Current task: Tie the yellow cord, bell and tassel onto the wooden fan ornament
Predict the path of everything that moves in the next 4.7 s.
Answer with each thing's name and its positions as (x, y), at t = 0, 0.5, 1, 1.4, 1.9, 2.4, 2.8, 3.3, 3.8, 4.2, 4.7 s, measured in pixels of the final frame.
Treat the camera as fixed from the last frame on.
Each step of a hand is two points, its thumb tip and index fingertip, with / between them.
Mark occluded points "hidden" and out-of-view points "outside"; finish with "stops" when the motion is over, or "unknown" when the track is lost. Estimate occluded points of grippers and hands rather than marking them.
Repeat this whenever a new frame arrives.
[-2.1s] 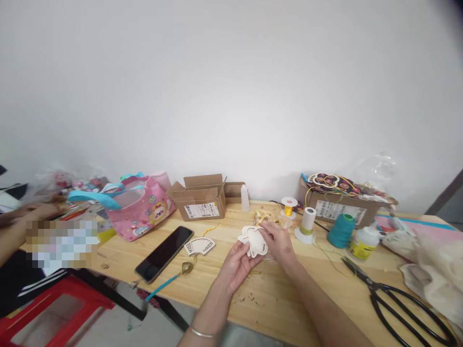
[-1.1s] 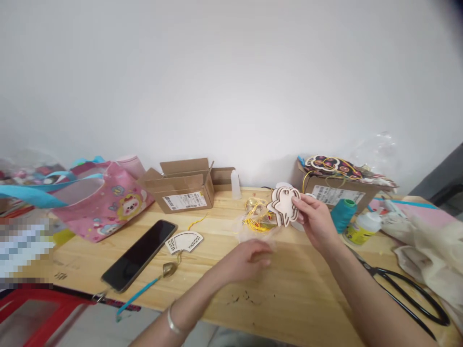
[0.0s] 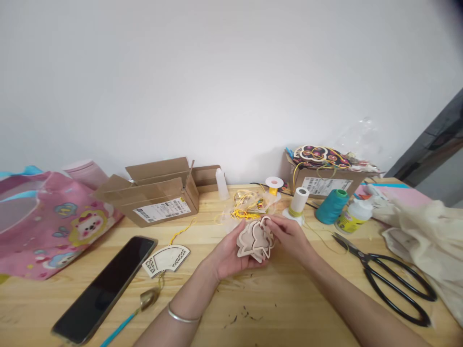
solid wooden flower cutout: (253, 242) (243, 229) (250, 237) (246, 235) (231, 220) (248, 236) (243, 240) (238, 230) (241, 231) stops
large wooden flower outline frame: (257, 238) (289, 253) stops
small wooden flower outline frame: (254, 241) (243, 228) (252, 235) (271, 209) (267, 231) stops
small translucent plastic bottle: (221, 183) (221, 183) (221, 183) (221, 183) (221, 183) (221, 183) (221, 183) (226, 185) (237, 166) (276, 166) (280, 173)
left hand: (244, 220)/(265, 230) (236, 215)/(253, 217) (245, 220)/(260, 224) (241, 218)/(258, 220) (232, 218)/(236, 207) (254, 233)/(257, 228) (249, 234)/(251, 231) (245, 225)/(246, 222) (248, 227)/(249, 224) (249, 228)/(250, 226) (251, 228)/(252, 227)
right hand: (265, 221)/(263, 230) (282, 236)/(291, 246) (264, 232)/(263, 231) (278, 211)/(277, 214) (275, 222)/(276, 225) (264, 224)/(262, 229) (261, 216)/(258, 206) (223, 188)/(228, 176) (235, 165)/(238, 158) (274, 170)/(272, 159) (283, 171)/(277, 169)

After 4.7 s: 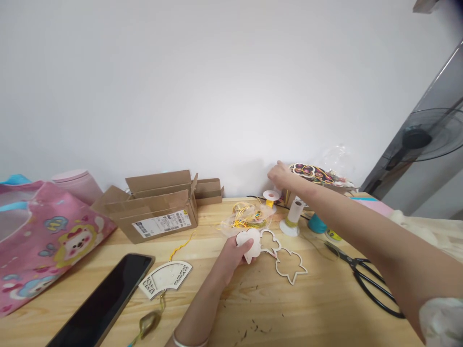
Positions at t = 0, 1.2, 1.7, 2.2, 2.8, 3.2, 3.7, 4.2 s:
loose piece of yellow cord: hidden (289, 191) (320, 163) hidden hidden hidden hidden hidden
right hand: (280, 185)/(274, 183) (294, 190)/(287, 192) (326, 151)/(327, 152) unknown

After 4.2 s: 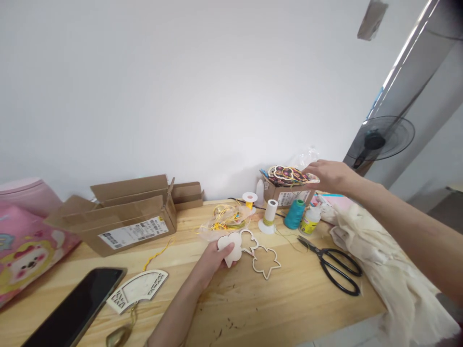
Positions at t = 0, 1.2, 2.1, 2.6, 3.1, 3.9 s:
small translucent plastic bottle: (260, 191) (254, 196) (256, 196) (249, 194) stops
right hand: (305, 186)/(302, 178) (260, 193)/(253, 189) (261, 188)/(256, 186) unknown

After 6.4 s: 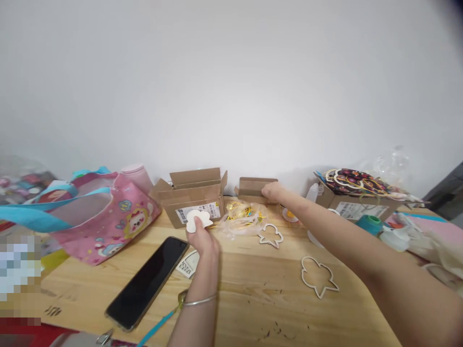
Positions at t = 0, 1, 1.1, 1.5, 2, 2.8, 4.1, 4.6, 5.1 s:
solid wooden flower cutout: (198, 221) (189, 210) (183, 204) (186, 209) hidden hidden hidden hidden (197, 211)
open cardboard box with flaps and label: (193, 200) (193, 200) (193, 200) (196, 191) (193, 192) (193, 192) (191, 191) stops
left hand: (197, 217)/(194, 216) (187, 207)/(184, 205) (182, 201)/(180, 199) (190, 213)/(189, 207) (188, 208)/(190, 210) (185, 209)/(182, 212) (184, 208)/(180, 210) (185, 209)/(183, 206) (198, 214)/(195, 214)
right hand: (263, 199)/(262, 194) (238, 192)/(239, 192) (219, 194)/(215, 190) (209, 193)/(205, 196) (195, 195)/(200, 193) (193, 189)/(198, 187) (193, 204)/(195, 200) (192, 198)/(197, 193) (221, 193)/(210, 181)

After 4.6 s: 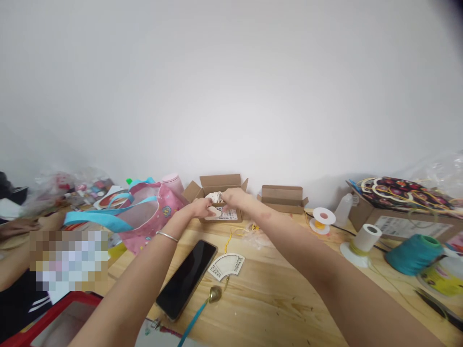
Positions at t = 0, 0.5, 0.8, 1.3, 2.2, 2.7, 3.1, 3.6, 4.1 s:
solid wooden flower cutout: hidden (225, 216) (226, 215) (228, 214) (228, 214) (229, 216) (230, 217) (231, 220) (234, 222)
left hand: (214, 214)/(212, 211) (226, 219)/(223, 219) (227, 218)/(222, 219) (228, 216)/(226, 215) (229, 215)/(226, 215) unknown
right hand: (221, 204)/(224, 200) (247, 200)/(236, 188) (242, 202)/(229, 196) (240, 203)/(238, 201) (227, 186)/(231, 185) (224, 192)/(226, 189) unknown

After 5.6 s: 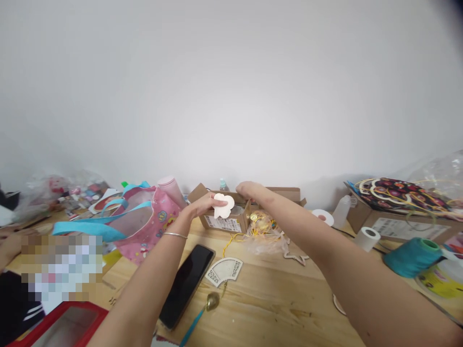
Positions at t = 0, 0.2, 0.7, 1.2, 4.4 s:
solid wooden flower cutout: (224, 205) (228, 201) (237, 185) (282, 191) hidden
stack of carved wooden ornaments: (215, 202) (215, 202) (215, 202) (215, 202) (216, 190)
left hand: (230, 202)/(228, 209) (232, 195)/(233, 200) (220, 190)/(223, 188) (218, 200)/(222, 200) (217, 222)/(218, 223)

